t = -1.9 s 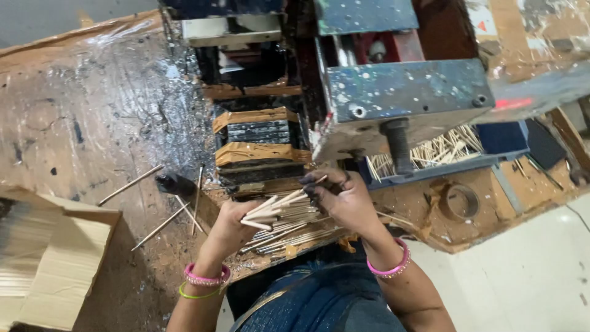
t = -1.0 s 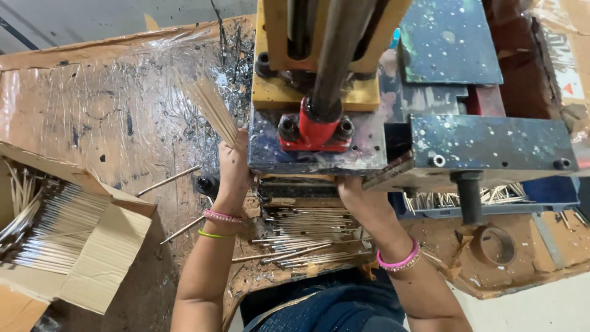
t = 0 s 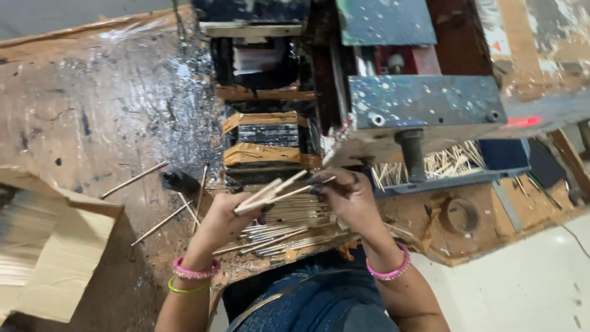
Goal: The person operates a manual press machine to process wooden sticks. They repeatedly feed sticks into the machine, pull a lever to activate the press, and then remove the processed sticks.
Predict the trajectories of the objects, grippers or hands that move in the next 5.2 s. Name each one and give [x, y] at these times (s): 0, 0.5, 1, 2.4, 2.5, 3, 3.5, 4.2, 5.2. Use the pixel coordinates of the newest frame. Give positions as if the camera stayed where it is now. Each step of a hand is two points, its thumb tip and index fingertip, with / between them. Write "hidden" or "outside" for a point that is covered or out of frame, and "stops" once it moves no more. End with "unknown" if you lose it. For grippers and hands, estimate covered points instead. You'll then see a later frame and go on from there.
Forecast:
bundle of wooden sticks: [258, 197] [193, 101] [185, 98] [188, 83] [188, 85] [162, 152] [261, 184] [194, 85] [205, 184]
left hand: [260, 209]/[261, 211] [228, 118]/[226, 133] [216, 121]/[226, 132] [224, 109]/[221, 117] [224, 109]/[221, 120] [194, 154]/[201, 149] [265, 200]/[264, 198] [231, 109]/[226, 123] [232, 188]/[236, 195]
right hand: [321, 190]/[317, 178] [330, 143]/[328, 138] [326, 142]/[328, 138] [321, 151]/[317, 141] [319, 145]/[318, 134] [330, 163]/[337, 168] [327, 183]/[325, 174] [327, 150]/[328, 144] [365, 181]/[367, 164]

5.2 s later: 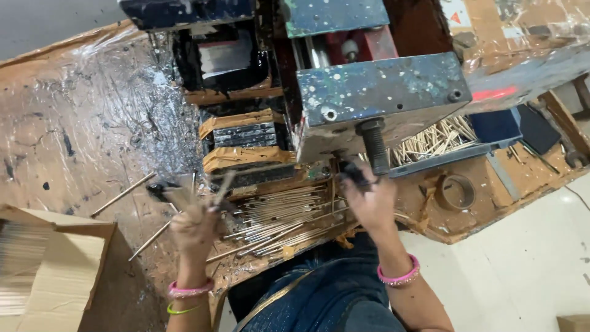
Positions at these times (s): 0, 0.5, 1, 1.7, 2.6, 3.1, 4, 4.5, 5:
bundle of wooden sticks: [184, 203] [148, 135] [163, 96] [150, 226] [162, 105] [186, 145] [211, 178] [168, 101] [161, 147]
thin wooden stick: [223, 189] [227, 148] hidden hidden hidden hidden hidden hidden hidden
left hand: [213, 203]/[218, 210] [174, 150]/[190, 167] [197, 117]/[200, 136] [176, 212]/[189, 208] [200, 126]/[198, 144] [204, 156]/[217, 161] [217, 194]/[223, 198] [205, 117]/[205, 131] [188, 154]/[209, 157]
right hand: [346, 178]/[346, 160] [288, 159]/[266, 147] [297, 140]/[294, 124] [390, 175]/[400, 171] [309, 146]/[300, 129] [303, 135]/[297, 118] [300, 175]/[294, 171] [307, 139]/[305, 131] [318, 151]/[306, 135]

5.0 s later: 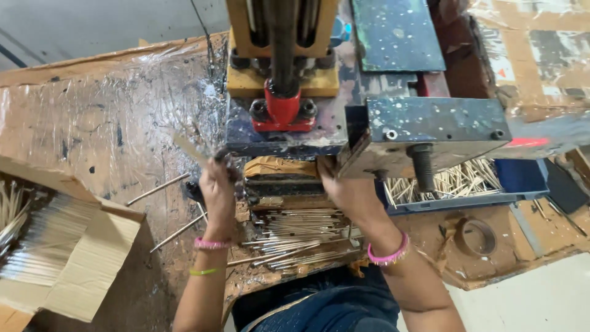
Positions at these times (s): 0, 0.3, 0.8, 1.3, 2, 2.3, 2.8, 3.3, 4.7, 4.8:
bundle of wooden sticks: [192, 150] [185, 217] [226, 176] [202, 117] [213, 205] [235, 251] [203, 144] [206, 106] stops
thin wooden stick: hidden [203, 188] [282, 191] hidden hidden hidden hidden hidden hidden hidden
left hand: [215, 160]/[233, 165] [201, 216]/[209, 211] [238, 193]/[234, 211] [230, 131]/[233, 144] [224, 212]/[231, 203] [244, 228]/[248, 228] [223, 155]/[230, 170] [236, 126]/[236, 140] [232, 130]/[236, 148] [234, 128]/[235, 146]
right hand: [335, 171]/[326, 156] [394, 194]/[400, 191] [325, 195]/[318, 185] [329, 169]/[325, 154] [383, 182]/[392, 171] [350, 207]/[353, 189] [311, 159]/[300, 147] [330, 157]/[331, 147] [329, 145]/[305, 132] [324, 147]/[312, 136]

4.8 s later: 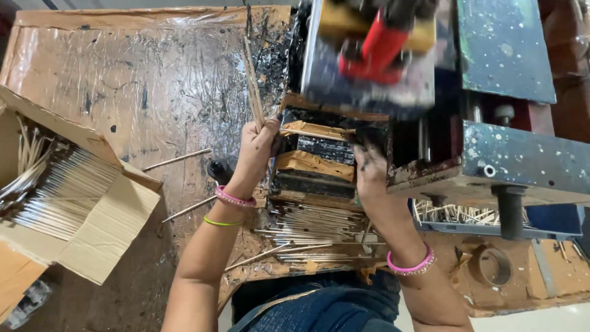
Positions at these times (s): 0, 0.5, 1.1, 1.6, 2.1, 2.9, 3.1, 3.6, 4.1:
bundle of wooden sticks: [254, 92] [256, 110] [238, 213] [237, 124] [252, 96] [209, 191] [277, 212] [248, 121] [275, 101]
thin wooden stick: hidden hidden hidden [300, 155] [354, 178] [440, 214] hidden hidden hidden
thin wooden stick: hidden hidden hidden hidden hidden [222, 169] [316, 203] [305, 144] hidden
left hand: [273, 119]/[271, 138] [268, 128]/[271, 147] [242, 214]/[249, 222] [257, 145]/[258, 160] [279, 124]/[272, 138] [217, 184]/[223, 182] [293, 211]/[294, 217] [266, 132]/[269, 148] [285, 118]/[280, 140]
right hand: [359, 157]/[351, 144] [378, 160]/[379, 137] [402, 218]/[410, 205] [355, 185]/[344, 162] [362, 176]/[364, 162] [437, 218]/[445, 211] [366, 224]/[363, 214] [355, 161]/[345, 146] [376, 171]/[375, 171]

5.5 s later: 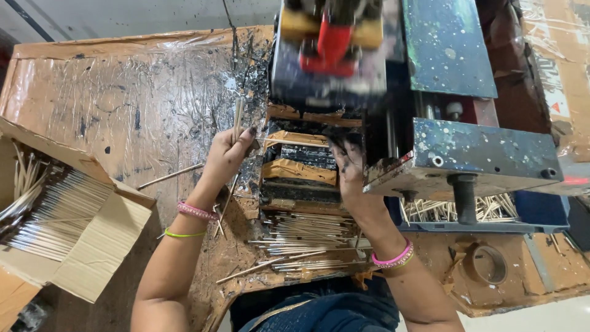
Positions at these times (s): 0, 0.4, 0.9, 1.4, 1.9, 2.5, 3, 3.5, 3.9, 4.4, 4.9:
bundle of wooden sticks: [238, 122] [242, 113] [250, 143] [235, 130] [243, 110] [248, 149] [244, 142] [237, 110] [234, 109] [230, 119] [247, 199]
left hand: [250, 132]/[251, 147] [256, 129]/[254, 148] [257, 137]/[255, 131] [256, 140]/[257, 143] [256, 132]/[248, 149] [255, 139]/[253, 137] [252, 137]/[251, 136] [256, 133]/[254, 146] [257, 132]/[259, 140] [254, 136]/[260, 143] [246, 214]/[254, 212]
right hand: [342, 165]/[334, 147] [359, 178]/[350, 155] [348, 161]/[338, 144] [345, 160]/[343, 143] [350, 162]/[344, 147] [352, 169]/[355, 168] [341, 166]/[332, 144] [347, 166]/[335, 142] [348, 177]/[347, 165] [343, 156]/[349, 151] [318, 242]/[321, 210]

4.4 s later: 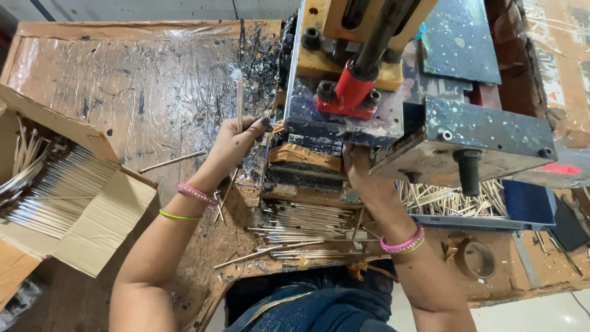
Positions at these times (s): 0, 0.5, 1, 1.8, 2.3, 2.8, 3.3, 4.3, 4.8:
bundle of wooden sticks: [240, 106] [254, 185] [242, 115] hidden hidden hidden hidden hidden hidden
bundle of wooden sticks: hidden hidden hidden hidden hidden hidden hidden [76, 227] [16, 201]
thin wooden stick: hidden [274, 182] [293, 146] hidden hidden hidden hidden hidden hidden
thin wooden stick: hidden hidden hidden hidden [326, 208] [289, 125] hidden hidden hidden
left hand: [262, 124]/[267, 131] [253, 199]/[261, 198] [255, 142]/[251, 155] [260, 125]/[264, 130] [303, 214]/[303, 219] [251, 112]/[255, 125] [260, 113]/[258, 126] [71, 221]/[65, 226] [21, 205]/[13, 203]
right hand: [351, 145]/[357, 140] [322, 228]/[326, 198] [341, 162]/[330, 148] [355, 156]/[356, 139] [361, 215]/[358, 193] [329, 142]/[318, 134] [347, 154]/[350, 141] unknown

